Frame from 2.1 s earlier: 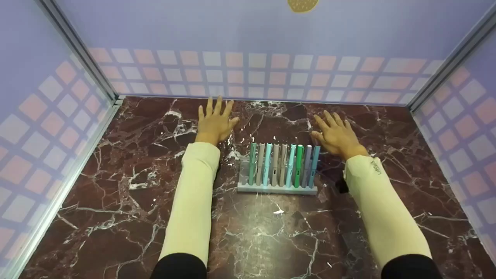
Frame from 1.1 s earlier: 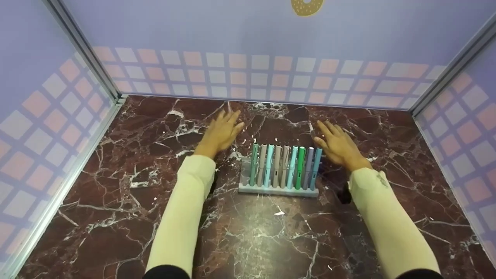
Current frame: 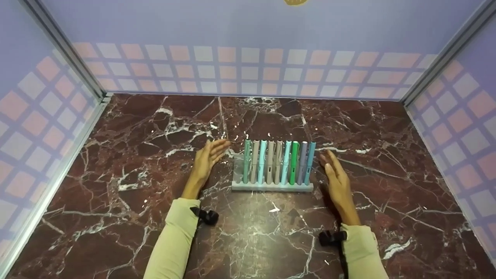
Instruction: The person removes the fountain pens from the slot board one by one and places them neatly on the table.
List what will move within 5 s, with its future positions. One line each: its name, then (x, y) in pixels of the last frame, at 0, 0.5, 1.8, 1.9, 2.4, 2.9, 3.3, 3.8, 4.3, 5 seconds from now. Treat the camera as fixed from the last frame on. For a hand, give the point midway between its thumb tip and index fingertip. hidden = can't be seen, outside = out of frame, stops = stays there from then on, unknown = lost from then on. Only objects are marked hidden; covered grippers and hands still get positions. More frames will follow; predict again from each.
blue fountain pen: (310, 164) (310, 164) (320, 171) (316, 173) (268, 192) (244, 200) (237, 208) (236, 213) (234, 216) (231, 217)
left hand: (215, 138) (230, 151) (235, 152) stops
right hand: (325, 155) (311, 163) (310, 174) (305, 177) (263, 195) (239, 206) (233, 214) (232, 219) stops

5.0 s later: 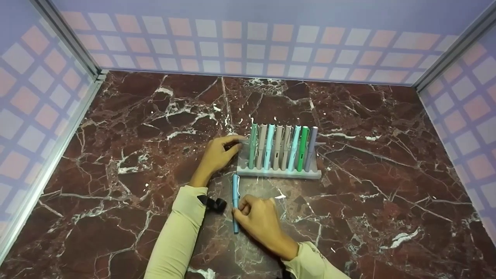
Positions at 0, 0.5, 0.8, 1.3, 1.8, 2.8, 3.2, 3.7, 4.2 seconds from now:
right hand: (234, 207) (233, 205) (236, 203) (247, 197) (272, 178) (310, 153) (306, 155) stops

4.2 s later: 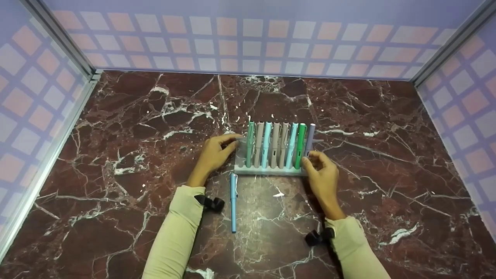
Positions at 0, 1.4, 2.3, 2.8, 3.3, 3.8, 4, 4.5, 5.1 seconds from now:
purple fountain pen: (309, 146) (312, 145) (316, 145) (318, 149) (312, 158) (302, 167) (303, 167) (293, 174) (283, 181)
right hand: (303, 153) (305, 151) (308, 151) (310, 156) (304, 163) (296, 172) (295, 173) (287, 178) (277, 186)

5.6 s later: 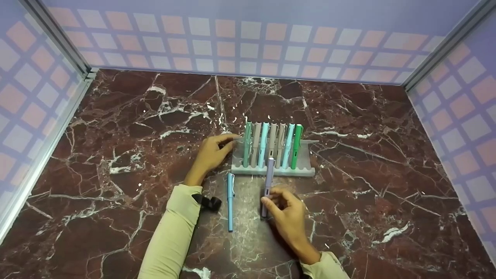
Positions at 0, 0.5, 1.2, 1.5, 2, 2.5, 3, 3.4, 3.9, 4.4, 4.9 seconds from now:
purple fountain pen: (267, 188) (257, 194) (244, 193) (244, 193) (244, 194) (243, 197) (243, 200) (242, 201) (241, 202) stops
right hand: (262, 192) (252, 197) (239, 198) (239, 198) (240, 199) (241, 202) (240, 205) stops

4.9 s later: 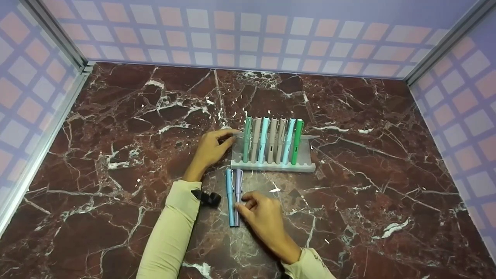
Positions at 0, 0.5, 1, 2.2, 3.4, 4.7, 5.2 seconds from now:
bright green fountain pen: (297, 142) (297, 142) (297, 142) (297, 142) (296, 142) (307, 144) (311, 145)
right hand: (236, 199) (239, 197) (246, 188) (296, 154) (296, 149) (297, 151) (300, 150)

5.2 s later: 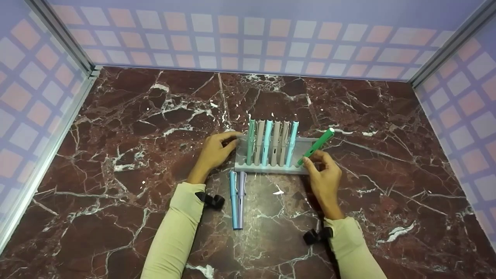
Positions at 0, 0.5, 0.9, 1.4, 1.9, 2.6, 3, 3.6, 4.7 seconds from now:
bright green fountain pen: (315, 148) (321, 147) (323, 149) (324, 151) (323, 157) (319, 162) (318, 162) (314, 164) (294, 176)
right hand: (304, 153) (308, 153) (310, 155) (312, 159) (312, 164) (309, 169) (307, 170) (303, 172) (284, 184)

